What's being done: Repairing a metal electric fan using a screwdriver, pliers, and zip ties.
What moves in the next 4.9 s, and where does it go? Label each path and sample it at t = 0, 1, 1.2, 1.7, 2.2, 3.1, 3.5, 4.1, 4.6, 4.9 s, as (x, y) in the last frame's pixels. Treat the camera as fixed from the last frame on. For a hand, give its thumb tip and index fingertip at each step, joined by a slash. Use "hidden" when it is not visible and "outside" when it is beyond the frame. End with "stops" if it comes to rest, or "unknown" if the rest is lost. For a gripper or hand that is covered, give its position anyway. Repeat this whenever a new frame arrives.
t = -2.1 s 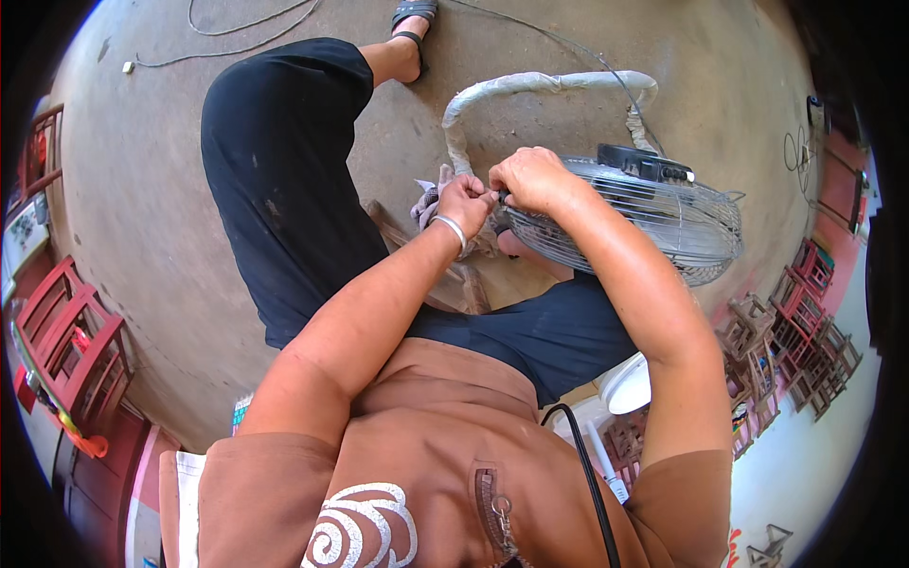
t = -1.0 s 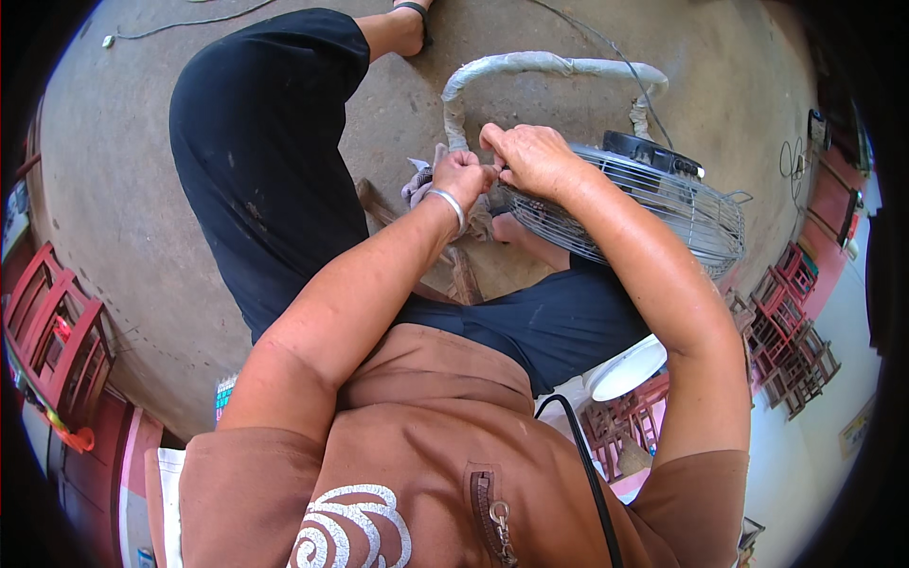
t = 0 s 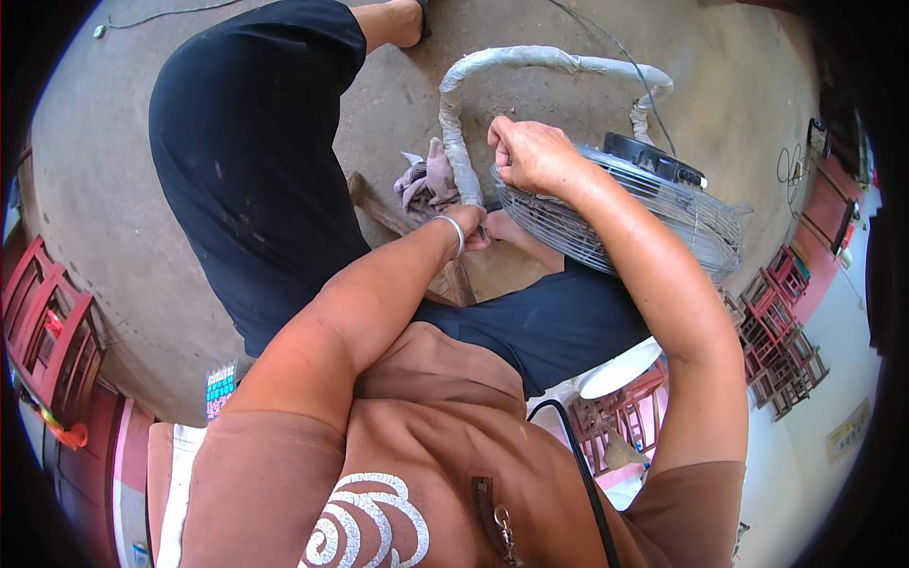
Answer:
left hand: (483, 208)/(482, 216) (498, 162)/(496, 178) (505, 155)/(491, 184) (505, 149)/(477, 178) (509, 139)/(476, 156) (498, 173)/(501, 177) (500, 176)/(503, 169) (500, 177)/(503, 171) (501, 184)/(498, 177) (501, 185)/(499, 179)
right hand: (507, 167)/(500, 142) (512, 168)/(505, 144) (514, 168)/(508, 144) (513, 168)/(506, 141) (514, 169)/(511, 135) (515, 172)/(506, 143) (517, 173)/(508, 145) (520, 177)/(509, 147) stops

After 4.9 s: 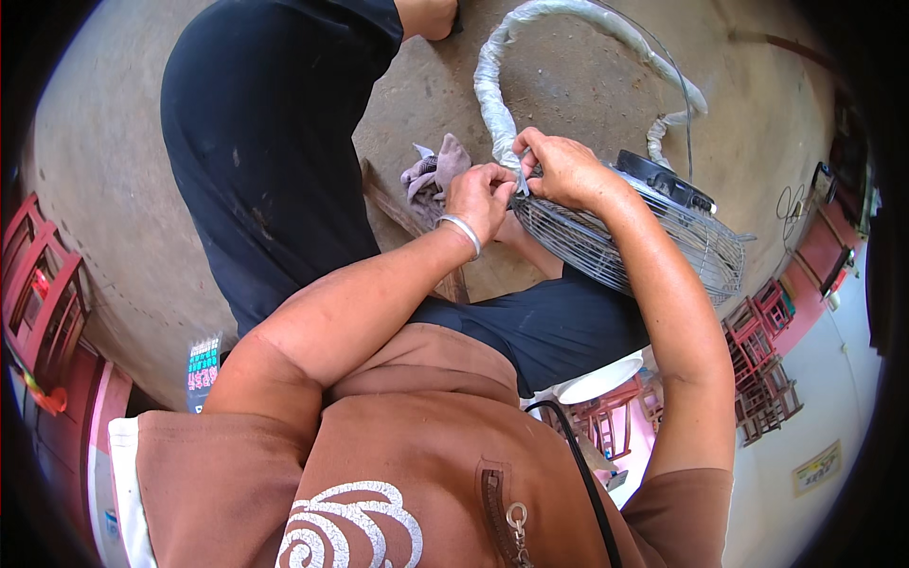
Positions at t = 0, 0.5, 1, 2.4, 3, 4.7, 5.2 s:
metal electric fan with wrapped stand: (635, 217) (633, 219) (634, 219) (636, 220) (637, 217) (624, 187) (586, 148)
black plastic knob: hidden hidden hidden hidden (541, 152) (453, 162) (432, 142)
left hand: (508, 185)/(507, 179) (507, 189)/(508, 178) (511, 186)/(513, 174) (514, 186)/(513, 183) (500, 144)/(495, 133) (469, 139)/(464, 150) (458, 116)/(452, 132)
right hand: (534, 181)/(524, 151) (534, 187)/(516, 146) (534, 175)/(516, 138) (535, 159)/(528, 140) (524, 127)/(519, 120) (507, 52)/(508, 46) (568, 278)/(570, 273)

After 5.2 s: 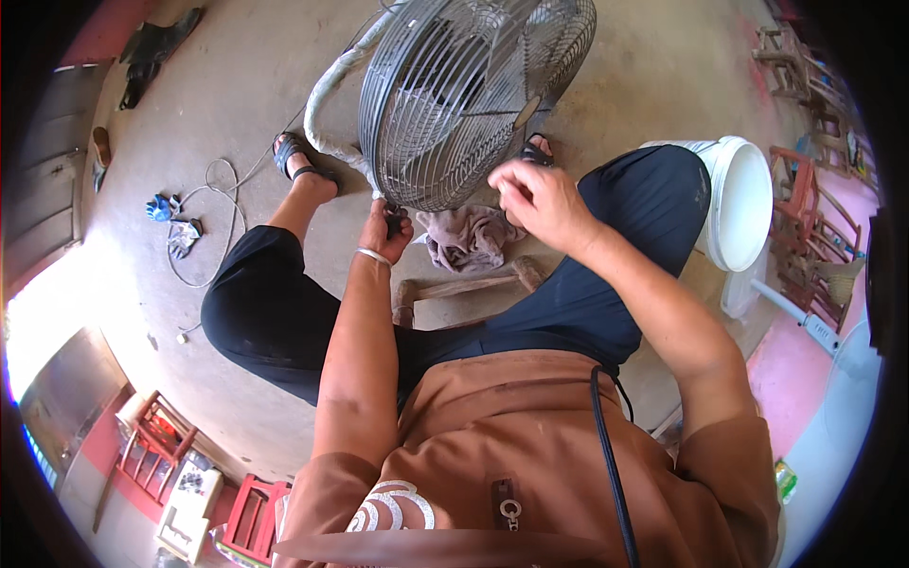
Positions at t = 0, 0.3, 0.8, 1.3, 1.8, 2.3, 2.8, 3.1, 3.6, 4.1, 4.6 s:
metal electric fan with wrapped stand: (462, 92) (460, 85) (472, 74) (522, 101) (515, 102) (512, 100) (507, 96) (508, 94) (505, 110) (498, 107) (487, 106)
black plastic knob: (393, 222) (393, 213) (410, 204) (444, 227) (434, 231) (435, 231) (431, 231) (432, 228) (436, 219) (442, 215) (433, 218)
left hand: (384, 195)/(395, 204) (382, 189)/(395, 199) (397, 183)/(409, 191) (433, 193)/(446, 208) (420, 196)/(437, 207) (433, 203)/(436, 209) (428, 206)/(433, 210) (427, 208)/(433, 213) (442, 199)/(443, 204) (444, 198)/(444, 205) (434, 203)/(432, 206)
right hand: (503, 189)/(502, 184) (482, 213)/(477, 203) (353, 97)/(361, 75) (453, 69)/(449, 54) (445, 78)/(449, 62) (439, 79)/(447, 65) (434, 79)/(442, 65) (433, 82)/(441, 67) (444, 75)/(448, 61) (441, 76)/(444, 63) (416, 91)/(423, 76)

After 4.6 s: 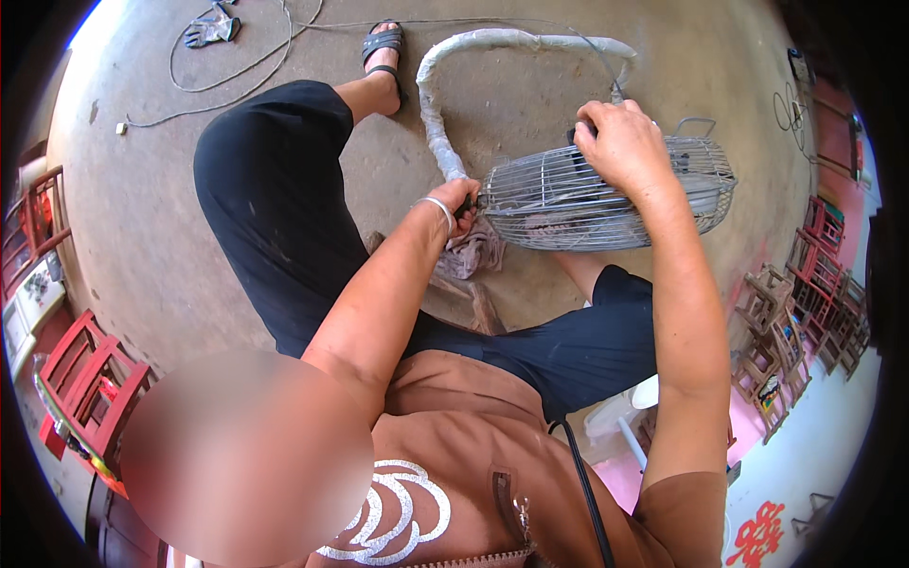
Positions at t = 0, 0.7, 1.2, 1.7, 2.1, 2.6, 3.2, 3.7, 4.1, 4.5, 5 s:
left hand: (477, 196)/(471, 196) (476, 196)/(471, 199) (467, 183)/(463, 197) (464, 184)/(467, 196) (467, 185)/(470, 198) (471, 187)/(469, 200) (472, 186)/(467, 199) (479, 188)/(475, 203) (475, 190)/(474, 203) (475, 198)/(474, 204) (466, 180)/(468, 191)

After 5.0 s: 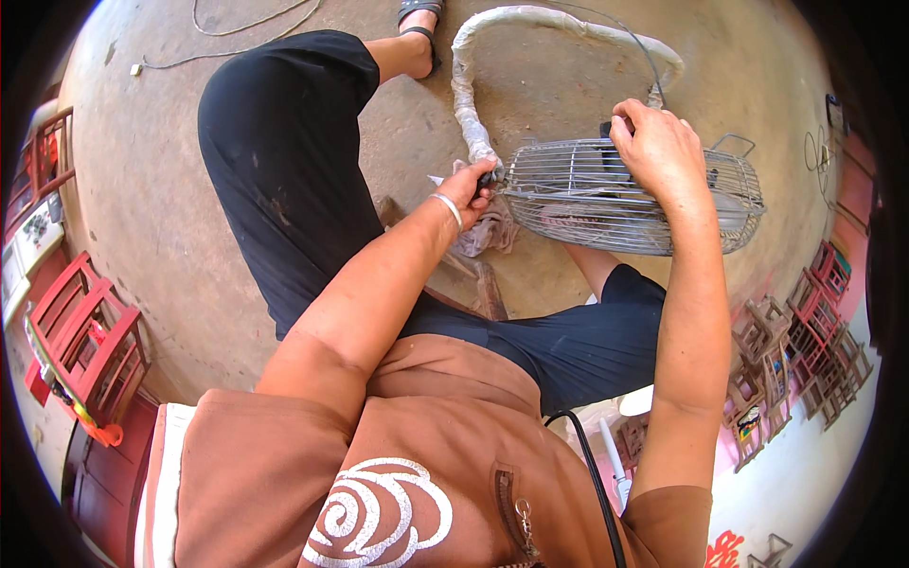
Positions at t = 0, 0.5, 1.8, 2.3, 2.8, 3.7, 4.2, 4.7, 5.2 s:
metal electric fan with wrapped stand: (625, 177) (631, 188) (641, 190) (662, 190) (685, 231) (709, 260) (726, 281) (714, 260) (719, 259)
black plastic knob: (486, 179) (493, 197) (487, 195) (479, 189) (550, 205) (644, 240) (651, 265) (643, 248) (635, 231)
left hand: (490, 158)/(490, 170) (505, 177)/(501, 192) (503, 180)/(494, 186) (504, 174)/(496, 178) (575, 188)/(558, 192) (671, 224)/(658, 230) (673, 251)/(665, 255) (678, 240)/(654, 249) (668, 207)/(648, 217)
right hand: (623, 121)/(628, 121) (638, 137)/(641, 135) (628, 141)/(637, 140) (648, 185)/(658, 185) (717, 234)/(718, 226) (768, 260)/(755, 246) (695, 287)/(709, 272) (674, 283)/(701, 258) (677, 260)/(693, 237)

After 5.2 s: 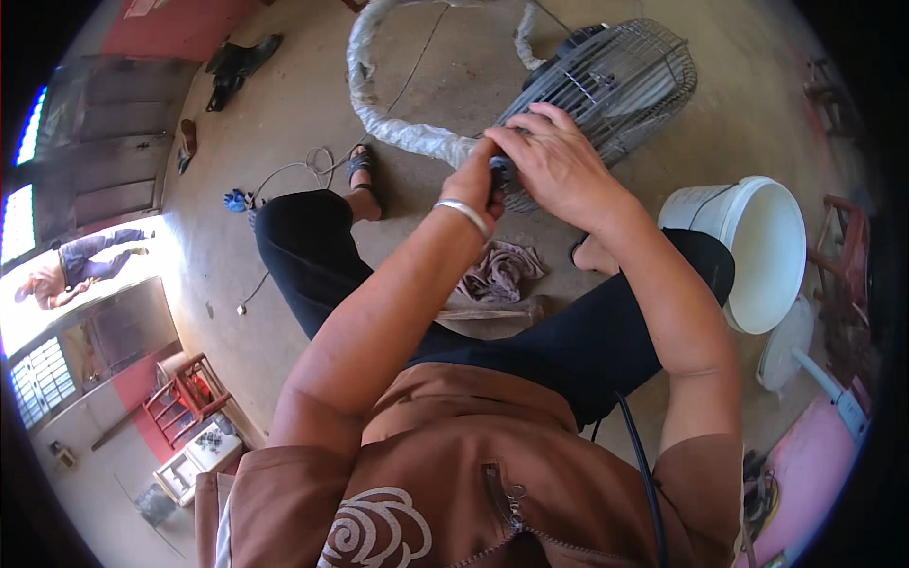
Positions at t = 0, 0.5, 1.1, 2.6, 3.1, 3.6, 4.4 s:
metal electric fan with wrapped stand: (585, 97) (570, 96) (554, 94) (503, 110) (489, 110) (467, 107) (452, 116)
black plastic knob: (497, 177) (466, 193) (452, 202) hidden hidden (435, 200) hidden
left hand: (492, 135)/(496, 158) (470, 151)/(475, 167) (452, 166)/(459, 182) (468, 158)/(473, 175) (454, 160)/(462, 180) (424, 174)/(435, 186) (443, 208)/(450, 225)
right hand: (525, 156)/(501, 130) (494, 161)/(476, 137) (473, 176)/(455, 151) (487, 89)/(470, 68) (471, 92)/(456, 76) (414, 108)/(422, 96) (382, 109)/(394, 99)

